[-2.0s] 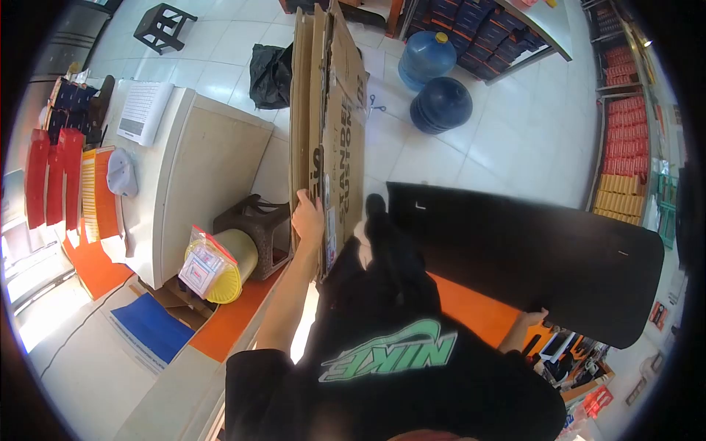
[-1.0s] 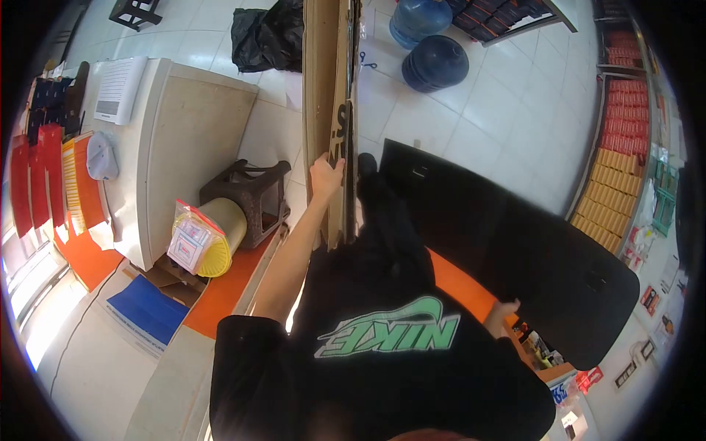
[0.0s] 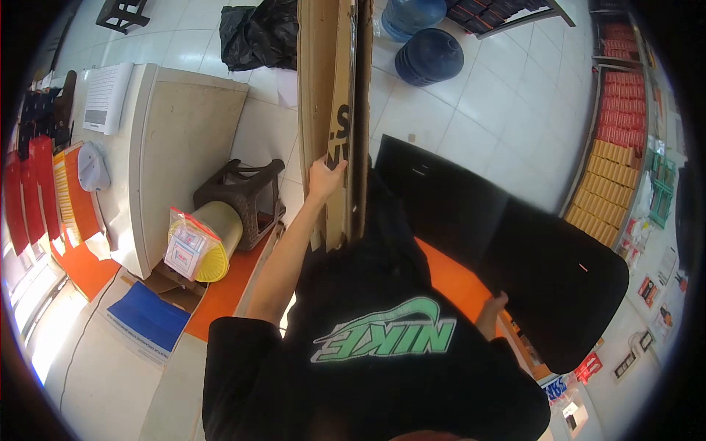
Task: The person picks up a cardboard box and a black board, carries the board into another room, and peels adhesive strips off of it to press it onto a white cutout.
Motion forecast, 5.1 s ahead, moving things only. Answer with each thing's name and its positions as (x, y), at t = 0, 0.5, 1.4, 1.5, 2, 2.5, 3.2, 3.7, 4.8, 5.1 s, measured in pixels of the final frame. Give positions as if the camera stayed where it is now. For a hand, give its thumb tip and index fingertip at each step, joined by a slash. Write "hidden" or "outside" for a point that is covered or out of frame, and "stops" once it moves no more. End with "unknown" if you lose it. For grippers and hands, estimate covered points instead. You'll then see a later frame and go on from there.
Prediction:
flattened brown cardboard box: (334, 112) (346, 102) (370, 112) (367, 115) (359, 128) (360, 139) (360, 157) (355, 162) (363, 127) (334, 113)
left hand: (346, 162)/(338, 156) (353, 161)/(349, 155) (373, 166)/(371, 159) (372, 169)/(371, 161) (368, 169)/(364, 160) (367, 170)/(361, 161) (367, 219)/(369, 202) (362, 221)/(356, 209) (359, 218)/(362, 197) (335, 171)/(334, 161)
right hand: (504, 290)/(501, 292) (504, 290)/(499, 290) (374, 157)/(397, 135) (374, 156)/(395, 133) (375, 156)/(390, 126) (374, 157)/(391, 126) (369, 219)/(381, 171) (374, 211)/(382, 173) (369, 181)/(387, 147) (339, 209)/(360, 159)

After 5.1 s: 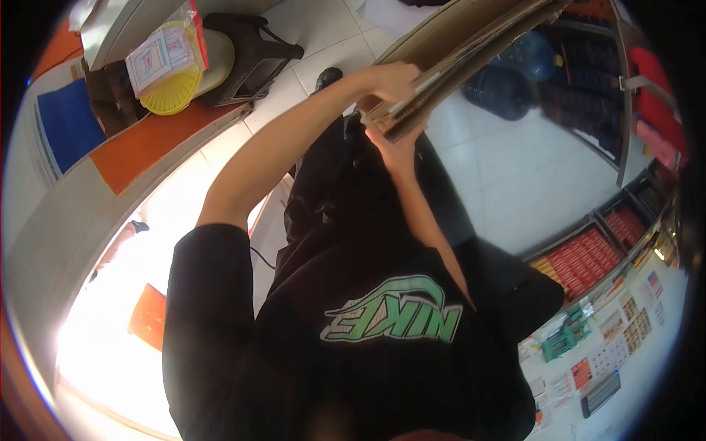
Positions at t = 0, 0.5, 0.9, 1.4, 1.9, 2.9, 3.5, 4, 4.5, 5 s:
flattened brown cardboard box: (458, 55) (472, 43) (480, 54) (502, 59) (493, 74) (501, 88) (479, 71) (446, 57) outside outside
black folding board: (474, 251) (474, 251) (474, 251) (474, 251) (474, 251) (474, 251) (474, 251) (422, 182) (423, 155) (413, 118)
left hand: (410, 96)/(410, 87) (482, 68)/(489, 54) (440, 129)/(435, 79) (440, 109)/(450, 84) (387, 77)/(387, 68) (348, 40)/(356, 32) (353, 110)/(359, 91) (339, 97)/(349, 77) (283, 78)/(284, 72) (243, 63)/(248, 58)
right hand: (374, 129)/(429, 107) (441, 123)/(468, 94) (462, 138)/(486, 109) (446, 127)/(474, 110) (458, 137)/(467, 126) (467, 176)/(472, 168) (469, 171)/(488, 162) (491, 267)/(502, 265) (530, 241)/(537, 239) (561, 168)/(574, 153)

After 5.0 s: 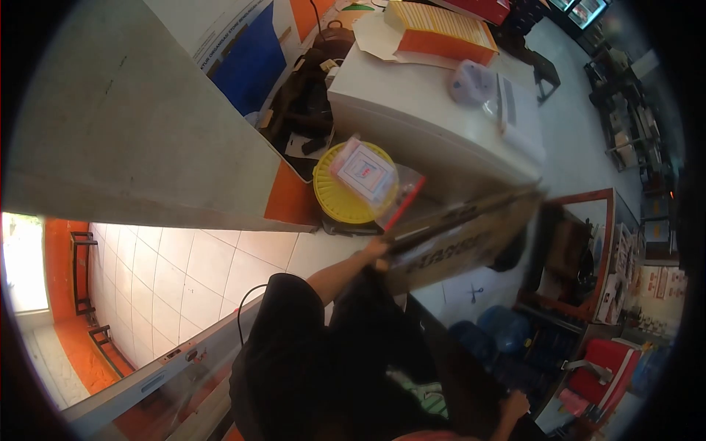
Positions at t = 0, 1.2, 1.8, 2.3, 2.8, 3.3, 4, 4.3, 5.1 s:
flattened brown cardboard box: (461, 240) (387, 388) (387, 388) (387, 388) (387, 388) (387, 388) (387, 388) (387, 388) hidden
black folding board: (458, 358) (526, 376) outside outside (408, 434) hidden hidden hidden hidden
left hand: (391, 243)/(393, 240) (467, 306)/(469, 269) (328, 337)/(328, 328) (308, 365)/(285, 346) (365, 367)/(364, 358) (572, 335)/(581, 322) unknown
right hand: (502, 403)/(513, 398) (489, 281)/(491, 278) (499, 358)/(521, 337) (495, 306)/(483, 285) (439, 344)/(438, 335) (451, 376)/(497, 348) (507, 291)/(515, 275) (475, 216)/(480, 198) outside

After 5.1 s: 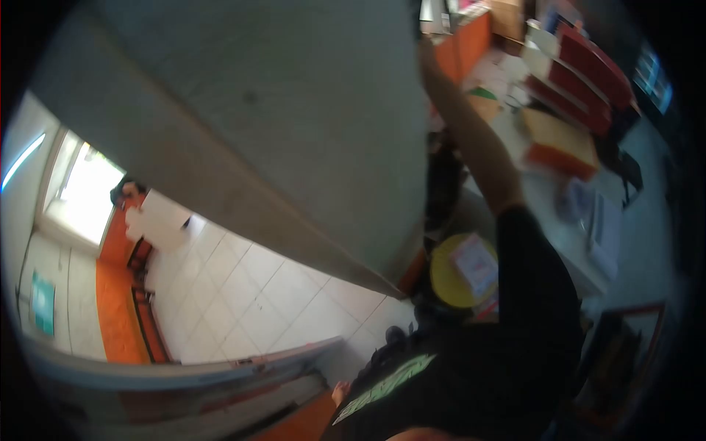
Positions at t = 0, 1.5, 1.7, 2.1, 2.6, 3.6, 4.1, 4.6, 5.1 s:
black folding board with adhesive strips: hidden (293, 134) (293, 134) (293, 134) (293, 134) (283, 131) (258, 116) (240, 114) (210, 94)
left hand: (340, 382)/(340, 376) (296, 279)/(301, 276) (280, 266)/(284, 264) (248, 275)/(251, 276) (210, 217)/(213, 218) (214, 174)/(216, 178) (228, 140)/(230, 142) (229, 109)/(232, 112) (205, 106)/(208, 107)
right hand: (405, 45)/(405, 40) (248, 281)/(247, 271) (264, 251)/(264, 244) (234, 188)/(234, 184) (249, 157)/(253, 152) (295, 130)/(297, 130) (254, 103)/(258, 104) (226, 107)/(230, 110) (195, 76)/(201, 79)

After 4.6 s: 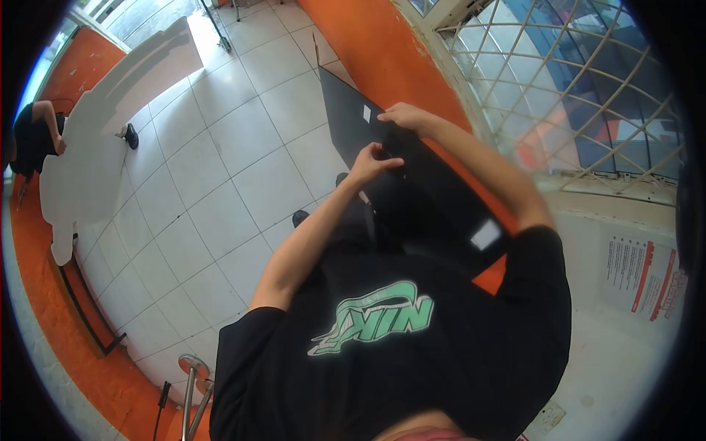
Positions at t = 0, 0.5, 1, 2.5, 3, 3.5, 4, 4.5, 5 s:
black folding board with adhesive strips: (403, 176) (434, 143) (477, 83) (292, 17) (291, 29) (381, 98) (405, 188) (390, 158) (387, 133)
left hand: (399, 159)/(388, 147) (352, 111)/(352, 107) (318, 105)/(320, 103) (238, 213)/(239, 192) (240, 228)/(255, 218) (250, 239)/(274, 233) (253, 267)/(285, 266) (241, 263)/(276, 259) (248, 229)/(282, 227)
right hand: (380, 115)/(380, 123) (557, 144)/(512, 113) unknown

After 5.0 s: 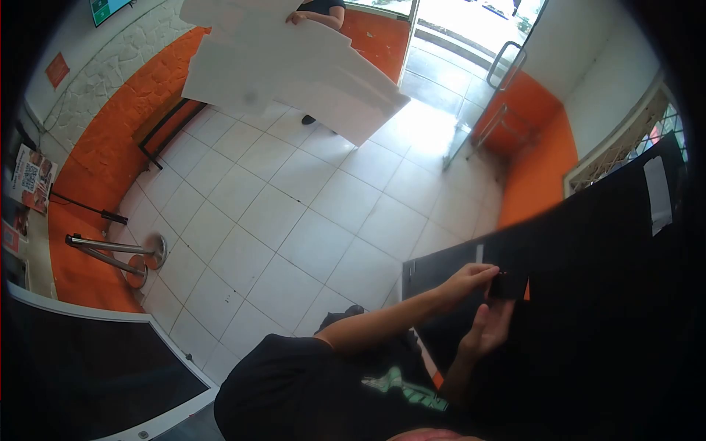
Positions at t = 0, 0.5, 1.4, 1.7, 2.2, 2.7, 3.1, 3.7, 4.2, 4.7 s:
black folding board with adhesive strips: (563, 287) (554, 280) (547, 262) (548, 258) (557, 264) (541, 263) (544, 262) (532, 231) (520, 212) (517, 206)
left hand: (496, 268)/(500, 284) (488, 260)/(494, 276) (472, 251)/(479, 263) (468, 250)/(474, 262) (473, 262)/(488, 270) (455, 275)/(462, 271) (428, 283)/(424, 270) (424, 270)/(417, 256) (413, 267)/(406, 259) (390, 269)/(393, 266)
right hand: (484, 306)/(509, 286) (478, 298)/(501, 277) (473, 283)/(488, 264) (472, 281)/(482, 263) (493, 282)/(496, 277) (530, 265)/(539, 259) (512, 267)/(523, 256) (487, 246)/(492, 239) (467, 240)/(474, 228) (465, 237)/(470, 226)

